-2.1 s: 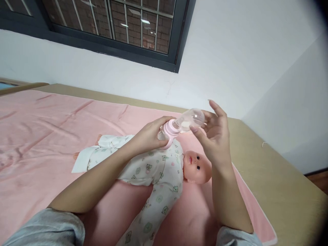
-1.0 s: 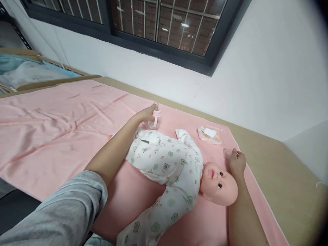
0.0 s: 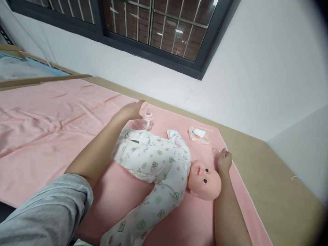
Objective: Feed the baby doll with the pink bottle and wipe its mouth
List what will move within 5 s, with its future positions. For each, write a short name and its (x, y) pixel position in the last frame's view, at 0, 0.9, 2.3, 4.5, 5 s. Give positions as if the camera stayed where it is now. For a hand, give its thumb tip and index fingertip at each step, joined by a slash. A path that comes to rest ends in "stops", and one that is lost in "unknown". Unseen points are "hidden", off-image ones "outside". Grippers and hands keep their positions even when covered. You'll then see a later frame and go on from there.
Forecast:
baby doll in white pajamas: (160, 160) (166, 166) (163, 168) (156, 159) (158, 159)
left hand: (144, 119)/(145, 102) (211, 172)/(204, 166) (224, 168)/(218, 171) (142, 117)/(140, 115) (151, 124)/(149, 114)
right hand: (225, 148)/(223, 151) (223, 146)/(224, 141) unknown

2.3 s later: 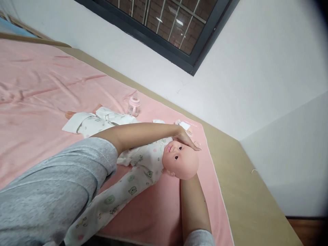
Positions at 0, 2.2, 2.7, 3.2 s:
pink baby bottle: (134, 106) (134, 106) (134, 106) (147, 98)
baby doll in white pajamas: (143, 154) (138, 147) (140, 146) (141, 146)
left hand: (199, 156)/(194, 159) (127, 102)/(124, 99) (136, 111)/(135, 101) (152, 100)/(150, 91)

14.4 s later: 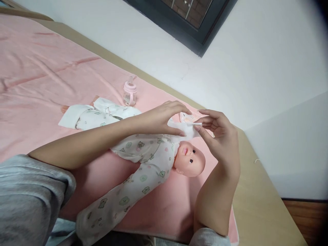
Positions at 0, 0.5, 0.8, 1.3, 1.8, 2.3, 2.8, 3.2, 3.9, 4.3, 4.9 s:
white wipe: (183, 130) (188, 136) (186, 135) (180, 141) (180, 151) (181, 154) (180, 154) (181, 155) (181, 149) (182, 146) (184, 144)
left hand: (185, 136)/(192, 118) (189, 139)/(188, 137) (192, 134)/(192, 133) (185, 140)/(184, 140) (181, 148)/(182, 152) (181, 149)/(179, 152) (182, 151)/(180, 154) (183, 149)/(180, 153) (182, 144)/(180, 148) (180, 140)/(180, 148) (175, 138)/(184, 146)
right hand: (198, 126)/(200, 113) (202, 128)/(207, 108) (197, 128)/(202, 108) (205, 119)/(207, 109) (187, 133)/(188, 128) (186, 133)/(187, 128) (186, 133)/(187, 128) (187, 133)/(187, 128) (188, 131)/(188, 129) stops

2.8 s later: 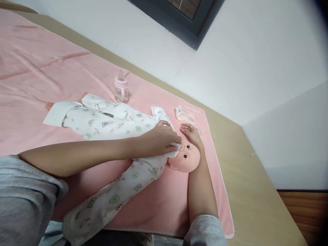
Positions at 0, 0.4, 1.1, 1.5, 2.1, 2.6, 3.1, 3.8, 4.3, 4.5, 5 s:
white wipe: (173, 150) (174, 151) (174, 145) (176, 142) (177, 140) (178, 143) (178, 143) (176, 141) (175, 144) stops
left hand: (176, 147)/(173, 150) (176, 145)/(174, 150) (175, 140)/(173, 144) (173, 136)/(174, 144) (168, 134)/(177, 142) (164, 138)/(180, 147) (166, 137)/(180, 146) (166, 135)/(177, 145) unknown

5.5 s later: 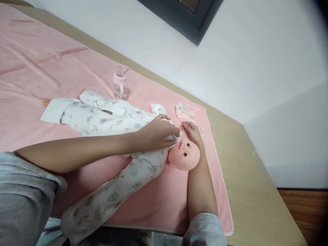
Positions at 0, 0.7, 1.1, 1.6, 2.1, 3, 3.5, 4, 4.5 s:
white wipe: (175, 139) (178, 137) (180, 136) (182, 141) (181, 137) (162, 107) (157, 113) (190, 115) (200, 122)
left hand: (174, 138)/(173, 141) (175, 135)/(174, 140) (170, 133)/(178, 140) (168, 137)/(182, 147) (168, 135)/(181, 143) (161, 103)/(164, 103) (155, 107)/(160, 110) (119, 53)/(126, 50) (98, 48)/(98, 41)
right hand: (184, 125)/(184, 123) (184, 124)/(183, 123) (184, 124)/(183, 122) (184, 124)/(183, 123) (184, 125)/(183, 123) (206, 116)/(206, 109) (169, 119)/(163, 121) (196, 120)/(195, 113) (204, 123)/(205, 118)

